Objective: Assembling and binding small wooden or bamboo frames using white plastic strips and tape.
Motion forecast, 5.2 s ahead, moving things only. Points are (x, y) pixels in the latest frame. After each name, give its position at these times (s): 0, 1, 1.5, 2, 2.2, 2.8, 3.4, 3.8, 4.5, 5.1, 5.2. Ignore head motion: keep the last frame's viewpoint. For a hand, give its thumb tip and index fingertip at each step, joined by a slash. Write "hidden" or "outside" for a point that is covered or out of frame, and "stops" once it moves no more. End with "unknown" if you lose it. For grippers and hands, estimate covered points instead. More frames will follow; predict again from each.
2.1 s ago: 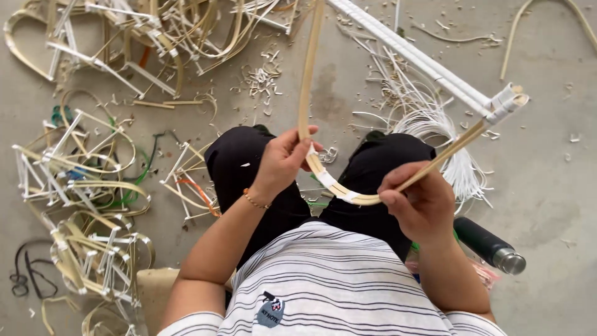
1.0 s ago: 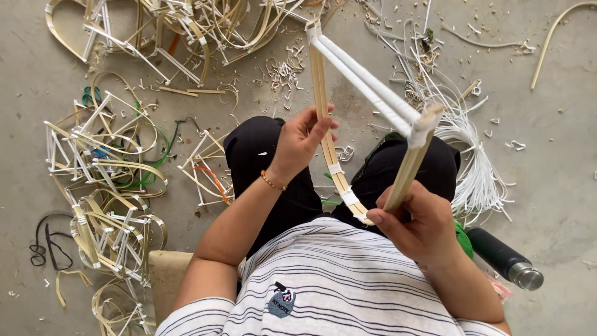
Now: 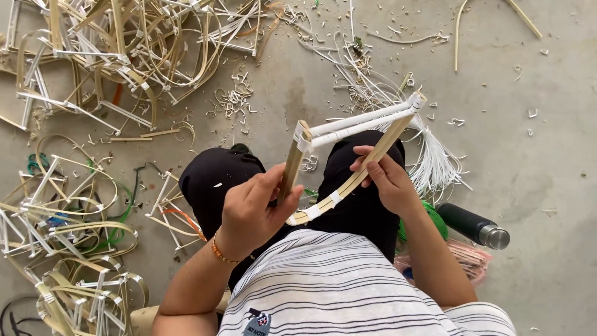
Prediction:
U-shaped bamboo frame with white crossbars and white bindings on its curve: (350, 159) (351, 125) (339, 139) (350, 103) (345, 121) (316, 85) (387, 130) (375, 124) (339, 101) (334, 110) (333, 120)
dark grey and green cloth: hidden (446, 211) (423, 206) (357, 139) (365, 80) (358, 159) (322, 136) (319, 133) (339, 77) (315, 106) (318, 109)
left hand: (302, 187)/(288, 165) (309, 193)/(306, 154) (326, 192)/(336, 186) (319, 173)/(327, 153) (312, 174)/(322, 149) (280, 147)/(275, 129) (314, 159)/(326, 147) (315, 163)/(324, 150) (311, 157)/(320, 149) (309, 150)/(318, 140) (308, 152)/(316, 142)
right hand: (371, 161)/(358, 150) (381, 160)/(369, 145) (409, 200)/(423, 196) (359, 152)/(369, 149) (353, 98)/(362, 92) (355, 141)/(354, 149) (329, 136)/(329, 134) (330, 122)/(331, 109) (334, 93)/(335, 80) (315, 124)/(318, 120) (318, 119)/(319, 115)

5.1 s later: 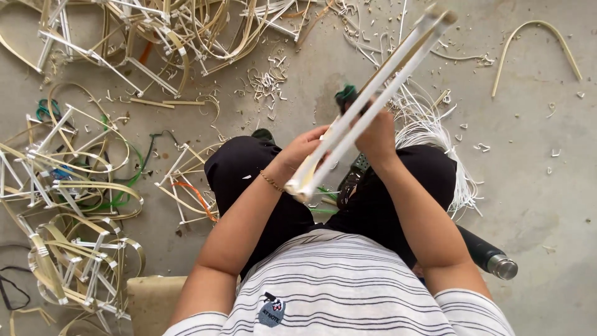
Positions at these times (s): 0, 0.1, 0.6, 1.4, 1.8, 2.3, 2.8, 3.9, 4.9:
U-shaped bamboo frame with white crossbars and white bindings on its curve: (364, 107) (360, 117) (309, 155) (398, 109) (366, 170) (369, 169) (367, 140) hidden hidden
dark grey and green cloth: (349, 99) (351, 103) (357, 116) (439, 234) stops
pair of bamboo arches with white crossbars: (185, 182) (185, 182) (185, 182) (185, 182) (185, 182) (185, 182) (185, 182) (185, 182) (171, 179)
left hand: (330, 142)/(339, 134) (328, 144)/(337, 135) (317, 142)/(321, 129) (343, 141)/(336, 135) (341, 135)/(335, 94) (318, 113)/(326, 96) (304, 86)/(312, 80) unknown
right hand: (343, 117)/(347, 114) (347, 113)/(349, 109) (358, 121)/(361, 118) (416, 167)/(434, 139) (405, 169)/(396, 154) (398, 194)/(397, 171) (390, 183)/(406, 149) (443, 136)/(442, 128) (441, 117)/(435, 124)

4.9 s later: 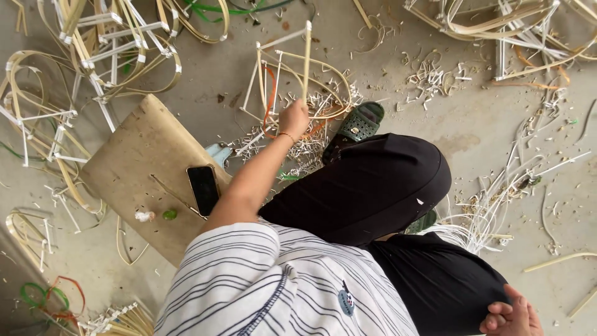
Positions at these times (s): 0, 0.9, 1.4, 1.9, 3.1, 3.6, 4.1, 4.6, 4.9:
pair of bamboo arches with white crossbars: (294, 79) (571, 316) outside outside outside outside outside outside outside
left hand: (305, 106)/(304, 111) (334, 71)/(345, 92) (548, 316)/(557, 301) outside outside (544, 275)/(539, 265) (517, 247)/(513, 247) (478, 245)/(474, 247) (482, 251)/(478, 256)
right hand: (522, 300)/(509, 294) (538, 306)/(536, 299) (560, 333)/(584, 335) outside outside/(550, 325) outside outside outside outside

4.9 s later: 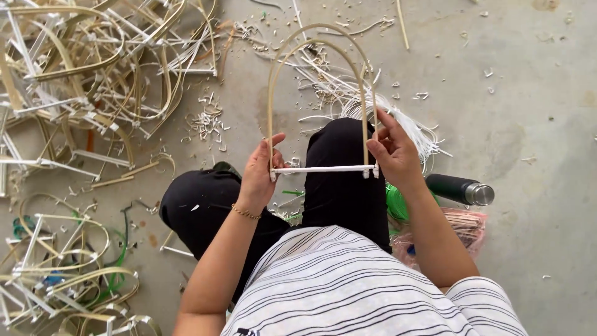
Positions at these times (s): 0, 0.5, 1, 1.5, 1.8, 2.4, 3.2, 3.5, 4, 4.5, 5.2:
pair of bamboo arches with white crossbars: (322, 107) (319, 112) (320, 110) (319, 111) (319, 111) (321, 113) (321, 114) (321, 113) (320, 115) (321, 111) (300, 109)
left hand: (265, 143)/(283, 136) (263, 140)/(284, 132) (268, 145)/(287, 132) (272, 148)/(285, 133) (272, 149)/(285, 133) (273, 148)/(285, 135) (269, 147)/(282, 133) (270, 148)/(282, 134) (271, 147)/(281, 134) (277, 145)/(287, 138) (250, 156)/(253, 141)
right hand: (370, 142)/(377, 111) (371, 138)/(375, 115) (373, 135)/(377, 111) (372, 135)/(374, 114) (371, 135)/(374, 113) (371, 137)/(373, 113) (369, 142)/(372, 117) (369, 143)/(373, 119) (368, 142)/(371, 116) (367, 141)/(371, 115) (345, 145)/(346, 130)

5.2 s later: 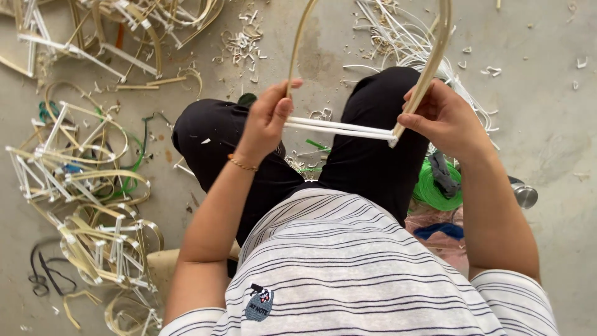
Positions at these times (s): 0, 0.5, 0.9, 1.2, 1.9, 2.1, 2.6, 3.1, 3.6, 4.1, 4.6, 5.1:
pair of bamboo arches with white crossbars: (364, 61) (307, 91) (312, 119) (319, 123) (302, 126) (295, 126) (296, 127) (303, 125) (305, 129) (302, 145) (311, 149) (311, 149)
white plastic strip: hidden hidden hidden hidden hidden hidden hidden hidden hidden hidden (418, 86) (462, 61)
left hand: (292, 101)/(299, 84) (255, 129)/(254, 118) (259, 137)/(254, 127) (262, 142)/(257, 130) (258, 130)/(244, 107) (255, 130)/(244, 106) (268, 138)/(254, 121) (273, 134)/(267, 110) (284, 146)/(277, 126) (256, 159)/(249, 142) (204, 146)/(206, 131) (390, 67)/(383, 80)
right hand: (401, 118)/(407, 100) (350, 125)/(354, 109) (346, 129)/(351, 111) (348, 131)/(353, 116) (307, 134)/(316, 112) (302, 128)/(310, 120) (305, 123)/(314, 119) (302, 128)/(310, 125) (305, 140)/(316, 119) (437, 99)/(434, 104) (407, 94)/(407, 88) (503, 62)/(533, 48)

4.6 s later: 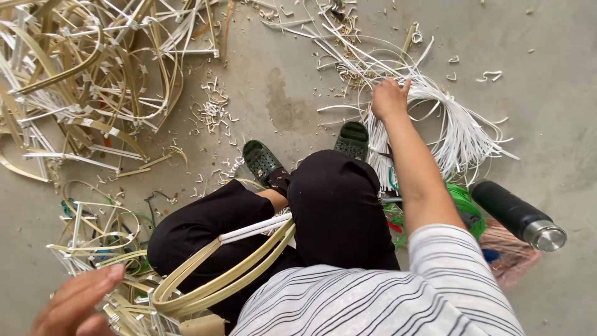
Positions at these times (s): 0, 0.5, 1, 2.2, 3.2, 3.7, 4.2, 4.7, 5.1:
pair of bamboo arches with white crossbars: (224, 263) (224, 263) (224, 263) (224, 263) (224, 263) (224, 263) (224, 263) (224, 263) (222, 246)
white plastic strip: (382, 84) (344, 135) (91, 36) hidden (118, 197) (150, 191) (213, 193) (418, 61) (366, 82)
green-handled scissors: (392, 173) (392, 173) (393, 142) (338, 197) (290, 244) (398, 85) (337, 248) hidden hidden
left hand: (102, 302)/(108, 278) (260, 171)/(268, 174) (68, 155)/(94, 146) (127, 216)/(150, 197) (165, 214)/(185, 204) (184, 207)/(200, 201) (171, 227)/(184, 230) outside/(6, 227) (202, 251)/(175, 248)
right hand: (372, 95)/(371, 89) (397, 117)/(420, 102) (394, 145)/(395, 131) (336, 199)/(329, 150) (277, 263)/(265, 211) (388, 97)/(400, 68) (260, 169)/(260, 163) (542, 110)/(518, 148) (394, 96)/(384, 100)

